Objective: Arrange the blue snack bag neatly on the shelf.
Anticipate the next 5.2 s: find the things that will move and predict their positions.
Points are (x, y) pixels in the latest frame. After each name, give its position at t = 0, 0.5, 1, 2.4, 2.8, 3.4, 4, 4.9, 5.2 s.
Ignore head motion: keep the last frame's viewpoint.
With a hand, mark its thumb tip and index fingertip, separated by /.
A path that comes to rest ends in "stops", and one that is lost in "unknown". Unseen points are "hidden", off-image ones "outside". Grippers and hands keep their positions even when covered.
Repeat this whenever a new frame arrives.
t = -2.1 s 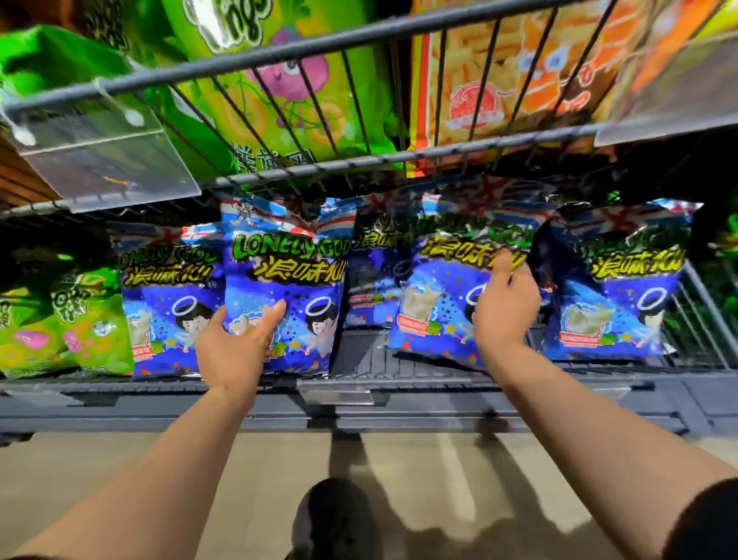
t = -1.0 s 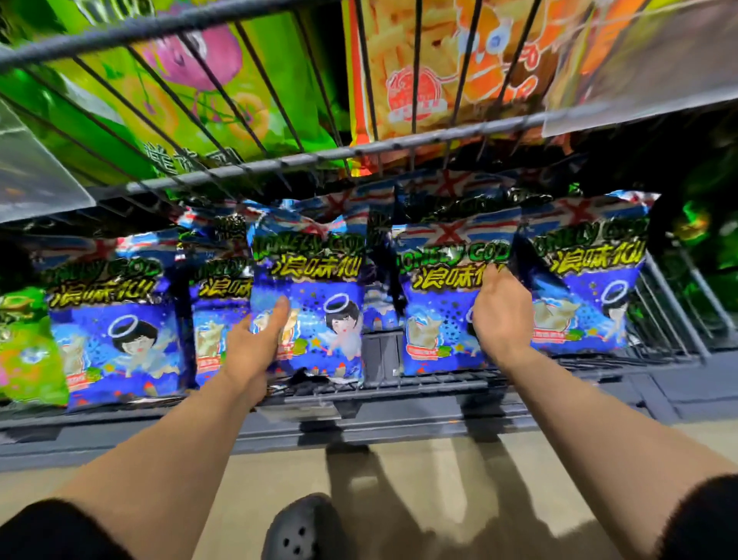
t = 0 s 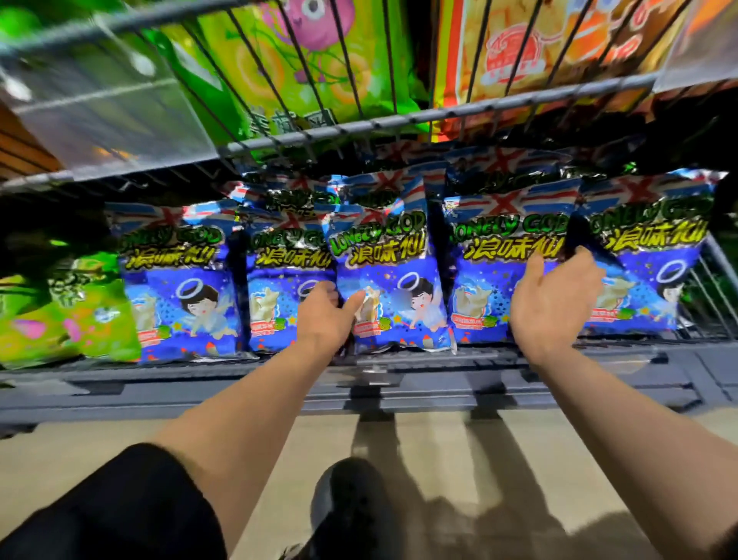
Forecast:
blue Lonely God snack bag: (386, 271) (215, 309) (225, 288) (213, 286) (213, 286) (361, 275) (373, 278) stops
blue Lonely God snack bag: (179, 283) (182, 278) (198, 274) (206, 273) (213, 275) (206, 295) stops
blue Lonely God snack bag: (291, 277) (291, 277) (291, 277) (306, 269) (286, 279) (296, 274) (288, 284) stops
blue Lonely God snack bag: (646, 254) (646, 254) (646, 254) (646, 254) (646, 254) (646, 254) (646, 254) (629, 245) (625, 242)
left hand: (362, 291)/(342, 295) (223, 332)/(190, 310) (214, 324)/(146, 296) (201, 323)/(124, 289) (218, 326)/(123, 285) (334, 340)/(336, 293) (484, 290)/(454, 234) (608, 278)/(569, 246) (618, 278)/(573, 238)
right hand: (541, 253)/(583, 251) (372, 305)/(404, 290) (331, 282)/(352, 283) (346, 298)/(354, 295) (318, 298)/(337, 295) (384, 276)/(428, 243) (530, 265)/(589, 254) (628, 252)/(693, 259) (629, 238)/(699, 234)

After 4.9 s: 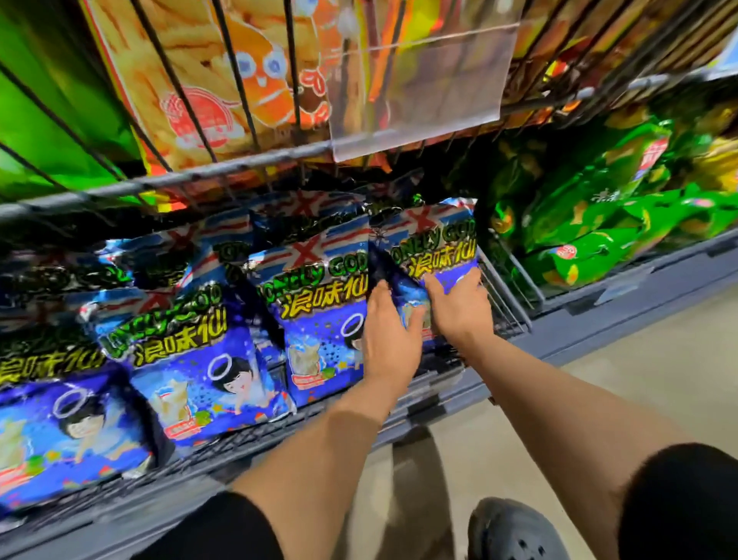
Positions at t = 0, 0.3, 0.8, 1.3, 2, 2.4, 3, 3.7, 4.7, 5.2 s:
blue Lonely God snack bag: (190, 358) (190, 358) (190, 358) (190, 358) (190, 358) (190, 358) (190, 358) (196, 342) (179, 357) (158, 368)
blue Lonely God snack bag: (52, 398) (52, 398) (52, 398) (52, 398) (52, 398) (52, 398) (52, 398) (52, 398) (34, 404) (22, 412)
blue Lonely God snack bag: (432, 266) (429, 264) (430, 273) (422, 275) (422, 275) (422, 271) (415, 278) (318, 337) stops
left hand: (416, 305)/(382, 279) (426, 301)/(386, 270) (366, 307)/(347, 284) (313, 285)/(291, 288) (314, 287)/(273, 283) (409, 306)/(379, 278) (399, 321)/(374, 265) (153, 380)/(136, 361) (91, 388)/(65, 370) outside
right hand: (428, 276)/(475, 271) (425, 264)/(474, 250) (402, 245)/(429, 243) (323, 254)/(352, 224) (344, 263)/(361, 269) (415, 255)/(468, 236) (390, 256)/(432, 230) (190, 322)/(254, 301) (157, 341)/(209, 314) outside/(104, 382)

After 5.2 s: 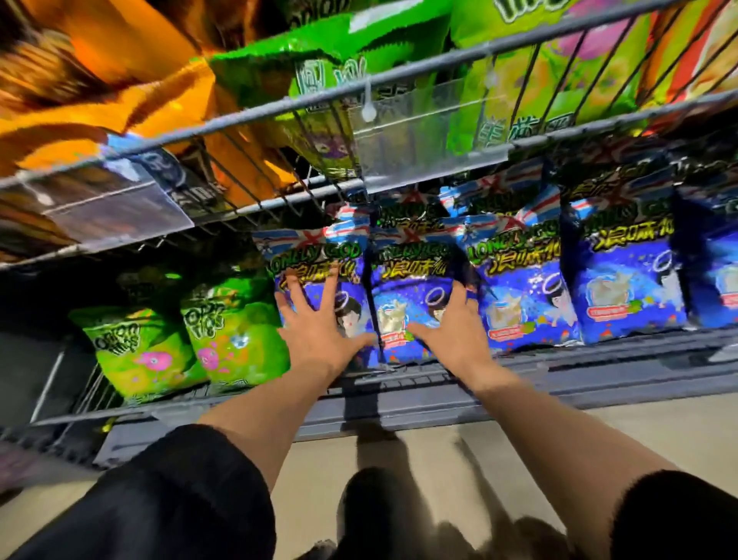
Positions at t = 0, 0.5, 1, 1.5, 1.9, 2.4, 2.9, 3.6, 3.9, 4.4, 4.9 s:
blue Lonely God snack bag: (321, 291) (291, 292) (306, 296) (313, 297) (326, 285) (407, 273) (411, 253) (546, 259) stops
blue Lonely God snack bag: (413, 294) (408, 297) (411, 296) (406, 294) (399, 325) (399, 325) (399, 325) (399, 325) (406, 286) (414, 290) (414, 290)
blue Lonely God snack bag: hidden (308, 306) (308, 306) (308, 306) (308, 306) (308, 306) (308, 306) (308, 306) (308, 306) (298, 299) (290, 279)
left hand: (377, 333)/(329, 265) (317, 333)/(253, 297) (324, 336)/(263, 294) (338, 313)/(270, 280) (313, 284)/(260, 256) (378, 270)/(366, 259) (413, 249)/(376, 219) (510, 272)/(470, 254) (387, 288)/(366, 278) (314, 297)/(288, 289) (293, 255)/(289, 251)
right hand: (404, 323)/(458, 284) (369, 333)/(413, 269) (393, 317)/(420, 263) (382, 299)/(417, 263) (317, 293)/(348, 273) (417, 257)/(442, 228) (399, 250)/(457, 212) (542, 273)/(609, 247) (404, 322)/(422, 289) (311, 317)/(354, 293) (296, 303)/(331, 280)

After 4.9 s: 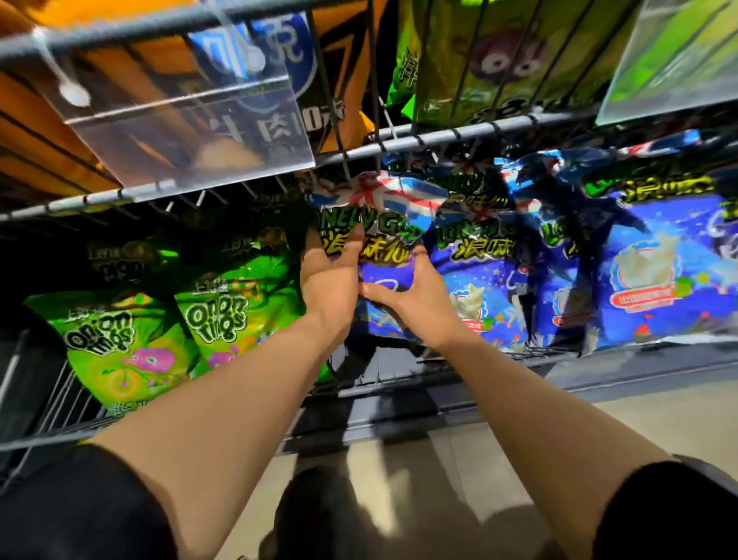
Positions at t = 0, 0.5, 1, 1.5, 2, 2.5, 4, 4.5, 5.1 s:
blue Lonely God snack bag: (484, 277) (484, 277) (484, 277) (484, 277) (484, 277) (484, 277) (339, 288) (357, 267) (349, 264)
blue Lonely God snack bag: (378, 254) (457, 290) outside outside outside outside stops
blue Lonely God snack bag: (467, 187) (467, 187) (467, 187) (467, 187) (467, 187) (467, 187) (463, 227) (455, 230) (445, 234)
left hand: (360, 225)/(334, 223) (439, 265)/(412, 238) outside/(674, 200) outside outside/(699, 183) outside/(689, 211) (333, 268)/(323, 278) (366, 252)/(324, 298) (354, 260)/(318, 297)
right hand: (356, 286)/(389, 258) (462, 236)/(490, 227) outside outside outside outside (445, 260)/(443, 263) unknown

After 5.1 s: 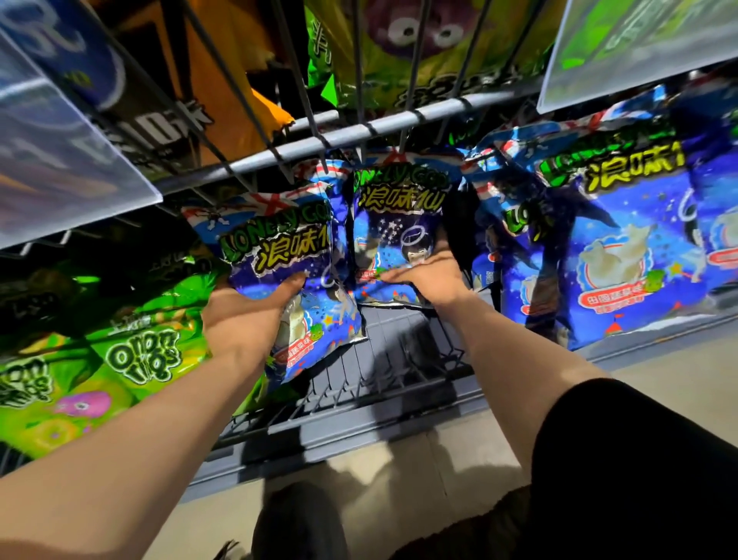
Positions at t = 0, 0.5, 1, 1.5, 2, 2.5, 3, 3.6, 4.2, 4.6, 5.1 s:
blue Lonely God snack bag: (291, 277) (288, 279) (273, 353) (518, 497) outside outside outside outside (628, 388) (613, 358) (431, 304)
blue Lonely God snack bag: (401, 225) (389, 218) (402, 236) (617, 294) outside outside outside outside stops
blue Lonely God snack bag: (337, 202) (337, 202) (337, 202) (337, 202) (337, 202) (337, 202) (337, 202) (337, 202) (337, 202) (337, 202) (329, 236)
left hand: (299, 268)/(263, 314) (289, 248)/(253, 287) (264, 291)/(227, 327) (490, 411)/(442, 389) outside outside outside outside (609, 359)/(564, 330) (403, 260)/(431, 285) (315, 276)/(314, 271)
right hand: (373, 281)/(409, 260) (375, 260)/(426, 233) (391, 278)/(463, 214) (701, 369)/outside outside outside outside outside (646, 391)/(635, 328) (609, 349)/(601, 291) (417, 260)/(456, 270)

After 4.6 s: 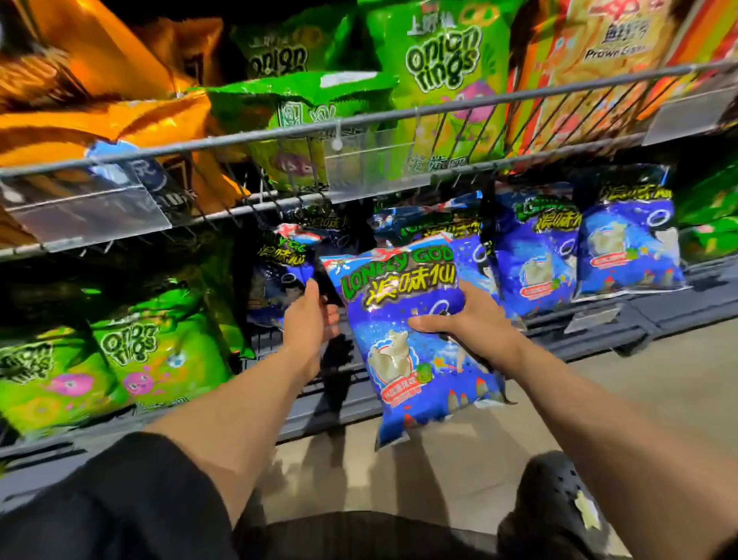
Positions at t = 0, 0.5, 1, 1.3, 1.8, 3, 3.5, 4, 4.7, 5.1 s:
blue Lonely God snack bag: (415, 335) (336, 315) (336, 313) (328, 310) (336, 359) (205, 361) (244, 354) (267, 282) (268, 305) (265, 310)
blue Lonely God snack bag: (283, 275) (282, 273) (287, 274) (279, 272) (265, 293) (120, 330) (110, 334) stops
left hand: (312, 281)/(334, 300) (266, 300)/(267, 297) (297, 278)/(283, 288) (293, 279)/(283, 289) (258, 292)/(239, 303) (107, 346)/(79, 342) (211, 353)/(193, 341) (268, 280)/(245, 281) (272, 307)/(235, 311) (270, 312)/(237, 320)
right hand: (410, 328)/(419, 300) (328, 285)/(355, 293) (331, 283)/(361, 291) (317, 276)/(349, 287) (326, 328)/(343, 331) (202, 333)/(215, 329) (244, 325)/(258, 325) (323, 263)/(328, 286) (312, 282)/(305, 279) (322, 254)/(351, 245)

